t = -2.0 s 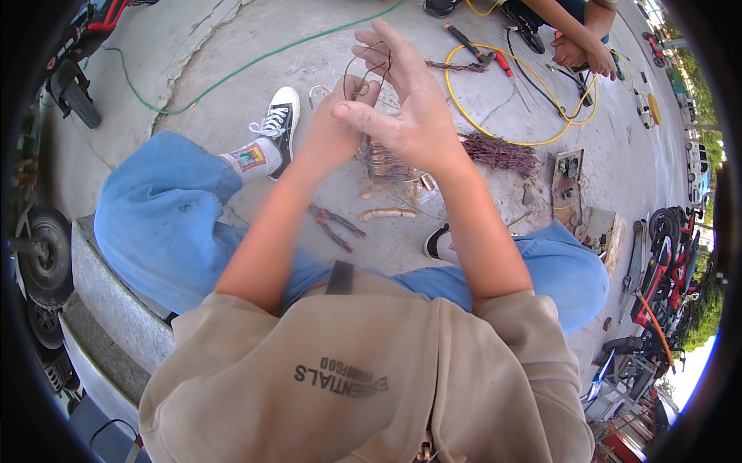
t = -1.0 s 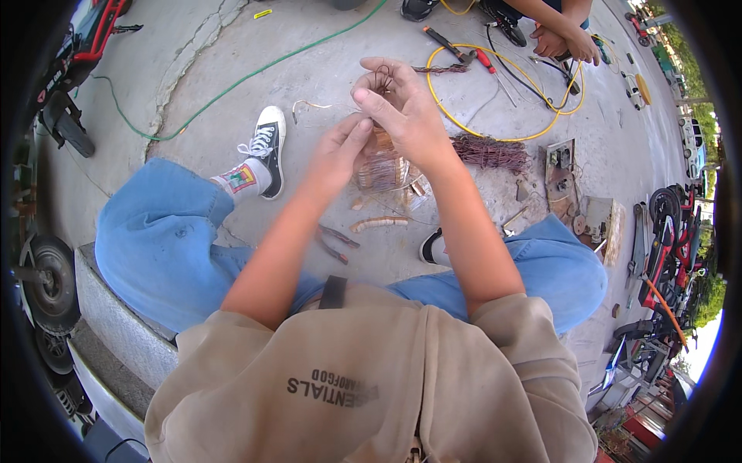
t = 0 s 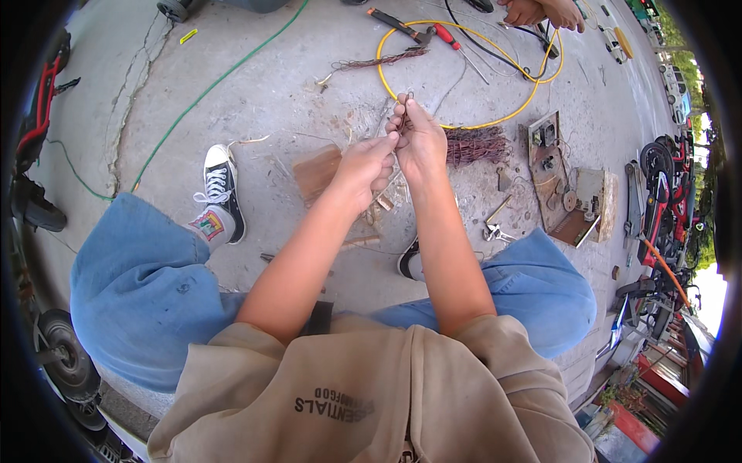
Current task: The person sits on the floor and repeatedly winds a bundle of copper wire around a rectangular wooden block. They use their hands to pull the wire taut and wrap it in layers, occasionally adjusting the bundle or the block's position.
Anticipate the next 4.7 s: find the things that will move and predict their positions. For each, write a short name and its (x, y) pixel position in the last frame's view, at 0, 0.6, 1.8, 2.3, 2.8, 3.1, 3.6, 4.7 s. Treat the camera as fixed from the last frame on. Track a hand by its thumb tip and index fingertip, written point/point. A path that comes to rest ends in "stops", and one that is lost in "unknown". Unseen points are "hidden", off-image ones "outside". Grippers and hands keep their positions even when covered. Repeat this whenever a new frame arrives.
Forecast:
bundle of copper wire strands: (401, 125) (397, 129) (359, 196) (312, 187) (291, 173) (300, 164) (287, 173) (371, 171)
left hand: (396, 133)/(398, 146) (391, 137)/(395, 151) (320, 157)/(302, 167) (243, 151)/(288, 153) (244, 146)/(269, 147) (262, 151)/(271, 116) (240, 147)/(279, 119) (306, 211)/(310, 212)
right hand: (411, 102)/(400, 99) (409, 104)/(399, 101) (374, 208)/(377, 199) (317, 194)/(321, 198) (279, 195)/(286, 157) (281, 177)/(284, 157) (281, 182)/(284, 165) (365, 159)/(361, 160)

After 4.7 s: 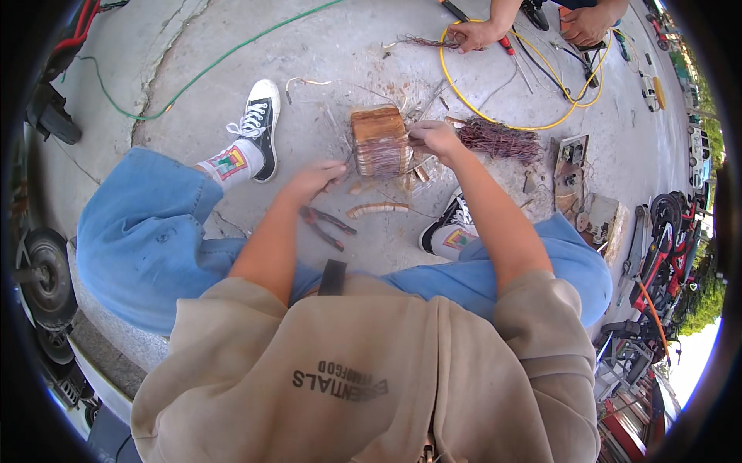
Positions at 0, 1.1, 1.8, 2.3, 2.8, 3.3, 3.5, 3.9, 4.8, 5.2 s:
bundle of copper wire strands: (414, 141) (408, 141) (449, 115) (489, 91) (497, 90) (486, 89) (478, 78) (446, 67) (410, 64) (416, 71)
left hand: (341, 166)/(344, 168) (351, 153)/(354, 144) (358, 102)/(353, 94) (426, 120)/(421, 123) (395, 115)/(396, 112) (388, 138)/(384, 135) (382, 138)/(377, 133) (387, 129)/(383, 123) (377, 135)/(380, 119) (378, 129)/(375, 102)
right hand: (412, 128)/(406, 129) (389, 148)/(386, 142) (465, 111)/(464, 110) (529, 88)/(527, 85) (534, 85)/(533, 82) (514, 90)/(513, 89) (504, 67)/(501, 72) (456, 49)/(446, 58) (396, 73)/(398, 80) (403, 79)/(403, 86)

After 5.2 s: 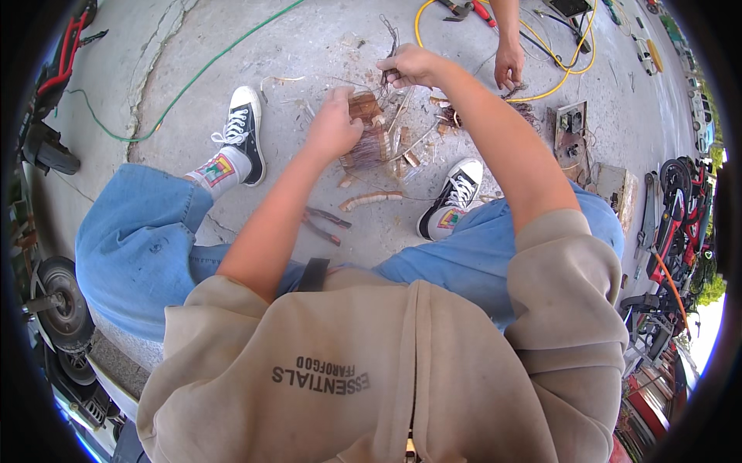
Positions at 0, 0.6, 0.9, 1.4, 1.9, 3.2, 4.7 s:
bundle of copper wire strands: (390, 56) (389, 54) (392, 55) (386, 58) (373, 63) (358, 77) (361, 78)
left hand: (357, 119)/(351, 92) (357, 117)/(352, 94) (357, 111)/(347, 100) (379, 138)/(363, 144) (370, 167)/(358, 169) (365, 177)/(354, 179) (367, 163)/(364, 156)
right hand: (377, 65)/(379, 73) (376, 56)/(378, 63) (378, 54)/(379, 62) (372, 62)/(375, 71) (360, 73)/(367, 80) (346, 90)/(356, 95) (354, 100)/(363, 101)

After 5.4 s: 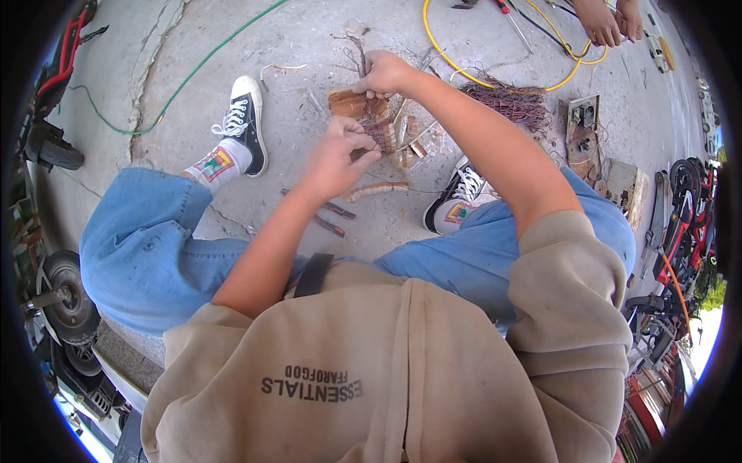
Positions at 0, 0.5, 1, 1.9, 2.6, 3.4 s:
bundle of copper wire strands: (364, 69) (354, 85) (360, 83) (361, 100) (369, 106) (397, 165)
left hand: (375, 159)/(373, 149) (376, 158)/(373, 145) (377, 135)/(355, 126) (339, 170)/(336, 153) (323, 176)/(330, 196) (420, 192)/(420, 184)
right hand: (355, 91)/(366, 80) (353, 107)/(358, 98) (351, 105)/(361, 113) (382, 109)/(368, 96) (372, 107)/(373, 100) (376, 154)/(372, 167)

